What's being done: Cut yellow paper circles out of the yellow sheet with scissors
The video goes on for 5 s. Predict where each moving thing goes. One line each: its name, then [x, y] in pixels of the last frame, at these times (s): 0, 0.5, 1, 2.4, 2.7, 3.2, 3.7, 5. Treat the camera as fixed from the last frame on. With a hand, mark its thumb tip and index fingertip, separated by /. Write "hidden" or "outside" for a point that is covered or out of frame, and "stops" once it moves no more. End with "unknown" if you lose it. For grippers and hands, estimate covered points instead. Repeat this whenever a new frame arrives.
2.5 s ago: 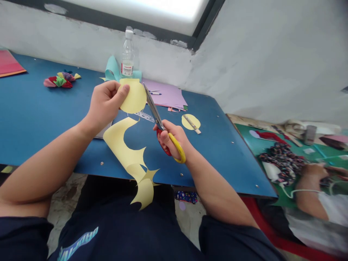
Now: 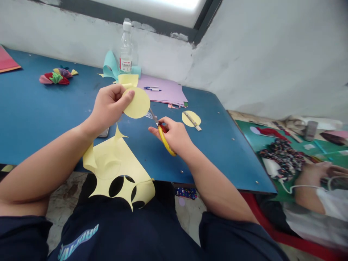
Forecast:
scissors with red and yellow handles: [158, 125] [152, 134] [159, 134] stops
yellow paper circle: [136, 103] [141, 120] [146, 120] [189, 115] [189, 117] [189, 117] [189, 116] [207, 117]
slim metal craft knife: [193, 121] [193, 121] [193, 121] [201, 115] [201, 118] [192, 116] [191, 117] [214, 116]
left hand: [139, 90]/[123, 105] [144, 120]/[138, 120] [148, 123]/[141, 121] [146, 128]/[143, 125] [147, 128]/[143, 125] [146, 128]/[144, 125] [147, 128]/[144, 126] [121, 161]/[134, 141]
right hand: [143, 128]/[156, 128] [151, 137]/[151, 130] [149, 120]/[155, 123] [193, 120]/[194, 114] [194, 121]/[199, 115] [189, 116]/[191, 115] [182, 119]/[189, 111] [155, 131]/[156, 123]

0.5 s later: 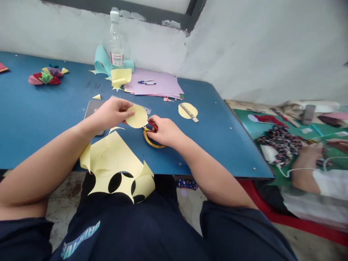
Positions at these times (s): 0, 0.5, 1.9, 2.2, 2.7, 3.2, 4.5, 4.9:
scissors with red and yellow handles: [148, 129] [153, 128] [153, 128] [153, 128] [153, 128] [153, 128] [153, 128] [153, 123]
yellow paper sheet with cut-outs: [115, 163] [115, 163] [115, 163] [115, 163] [115, 163] [115, 163] [118, 170] [121, 173]
yellow paper circle: [136, 116] [141, 115] [185, 108] [185, 110] [185, 110] [186, 108] [200, 107] [200, 107]
slim metal craft knife: [189, 112] [189, 112] [197, 107] [197, 109] [188, 108] [188, 109] [206, 106] [206, 106]
left hand: [139, 116]/[134, 116] [144, 119]/[136, 117] [142, 124]/[140, 121] [143, 124]/[140, 121] [142, 124]/[140, 121] [143, 123]/[140, 122] [120, 159]/[131, 137] [121, 163]/[133, 145]
right hand: [148, 132]/[148, 126] [144, 115]/[151, 118] [190, 112]/[191, 106] [192, 114]/[195, 107] [185, 108]/[188, 107] [179, 113]/[186, 103] [151, 126]/[153, 119] [151, 135]/[148, 118]

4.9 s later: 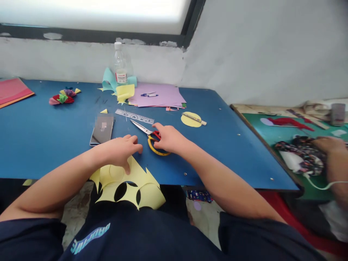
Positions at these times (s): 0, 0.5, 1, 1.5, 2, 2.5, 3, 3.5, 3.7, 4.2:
scissors with red and yellow handles: [152, 135] [161, 122] [164, 116] [179, 105] [159, 129] [156, 129] [187, 108] [185, 109] [161, 128] [158, 130]
yellow paper sheet with cut-outs: [126, 183] [129, 185] [130, 175] [122, 116] [130, 145] [134, 146] [147, 116] [131, 100] [107, 74] [118, 92]
left hand: [126, 172]/[138, 154] [124, 182]/[141, 164] [140, 177]/[134, 171] [126, 100]/[110, 108] [140, 125]/[141, 115] [145, 129]/[145, 117] [138, 114]/[132, 108] [131, 105]/[127, 106] [114, 90]/[112, 92] [122, 97]/[121, 95]
right hand: [155, 144]/[152, 128] [154, 130]/[159, 122] [152, 124]/[161, 115] [180, 106]/[169, 104] [143, 143]/[152, 127] [143, 144]/[150, 130] [161, 116]/[174, 109] [164, 112]/[170, 108] [150, 135]/[152, 129] [147, 137]/[148, 131]

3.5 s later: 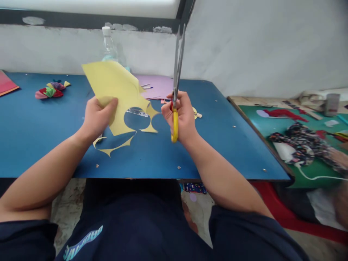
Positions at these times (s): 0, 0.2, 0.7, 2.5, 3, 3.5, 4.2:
scissors with red and yellow handles: [176, 100] [151, 121] [149, 124] hidden [153, 122] hidden hidden
yellow paper sheet with cut-outs: [120, 93] [90, 64] [104, 83] [116, 105] [116, 107] [116, 109] [119, 112]
left hand: [121, 98]/[118, 100] [101, 82]/[101, 85] [109, 89]/[109, 87] [136, 120]/[131, 101] [134, 124]/[132, 107] [134, 129]/[135, 116] [138, 135]/[136, 123]
right hand: [155, 105]/[163, 101] [140, 129]/[144, 124] [138, 132]/[141, 126] unknown

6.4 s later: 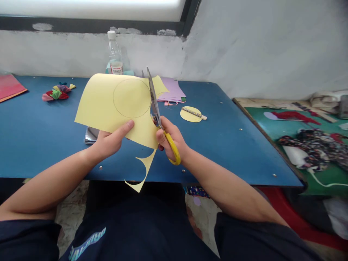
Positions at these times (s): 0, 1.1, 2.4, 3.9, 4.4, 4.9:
yellow paper sheet with cut-outs: [120, 105] [119, 104] [117, 102] [113, 97] [115, 98] [117, 97]
left hand: [130, 121]/[134, 112] [127, 117]/[127, 109] [122, 115]/[123, 106] [116, 105]/[121, 99] [116, 106]/[118, 96] [114, 105]/[119, 100]
right hand: [153, 129]/[147, 127] [152, 130]/[149, 130] [152, 130]/[151, 132] stops

